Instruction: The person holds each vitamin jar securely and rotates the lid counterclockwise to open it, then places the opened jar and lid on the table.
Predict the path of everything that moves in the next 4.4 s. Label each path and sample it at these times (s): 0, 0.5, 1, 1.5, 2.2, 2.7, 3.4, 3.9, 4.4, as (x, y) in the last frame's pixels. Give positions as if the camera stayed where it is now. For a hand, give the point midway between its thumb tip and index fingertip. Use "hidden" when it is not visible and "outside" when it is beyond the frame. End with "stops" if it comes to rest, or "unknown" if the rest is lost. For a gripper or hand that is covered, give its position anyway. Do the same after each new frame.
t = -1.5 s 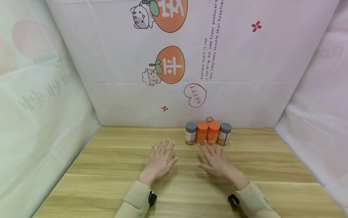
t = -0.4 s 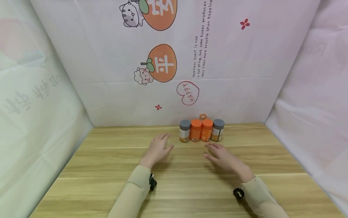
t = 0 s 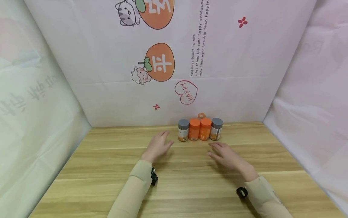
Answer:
gray vitamin jar with white label: (183, 133) (183, 133) (183, 133) (183, 133) (183, 133) (183, 133) (183, 133) (179, 134) (174, 135)
gray jar lid: (184, 124) (184, 124) (184, 124) (184, 124) (183, 123) (183, 124) (184, 123) (179, 125) (175, 126)
left hand: (175, 135) (178, 133) (182, 132) (185, 133) (186, 134) (187, 133) (187, 132) (184, 134) (178, 136)
right hand: (212, 148) (217, 147) (222, 148) (227, 148) (230, 148) (230, 148) (230, 148) (226, 148) (220, 147)

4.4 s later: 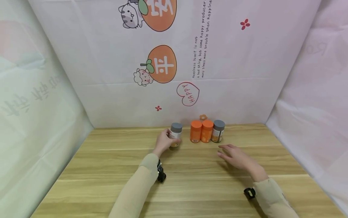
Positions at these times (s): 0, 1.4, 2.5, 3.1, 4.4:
gray vitamin jar with white label: (175, 137) (167, 139) (170, 145) (173, 148) (178, 154)
gray jar lid: (177, 127) (171, 131) (177, 138) (181, 143) (187, 150)
left hand: (179, 138) (172, 142) (174, 147) (177, 151) (182, 158)
right hand: (222, 149) (209, 148) (200, 145) (194, 144) (187, 145)

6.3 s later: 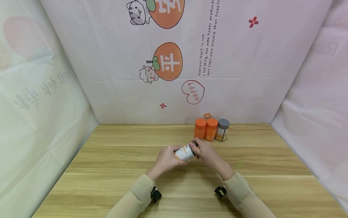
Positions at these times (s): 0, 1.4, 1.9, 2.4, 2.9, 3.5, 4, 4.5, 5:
right hand: (193, 145) (194, 146) (194, 144) (194, 145) (195, 147) (195, 148) (195, 148) (196, 150) (197, 152)

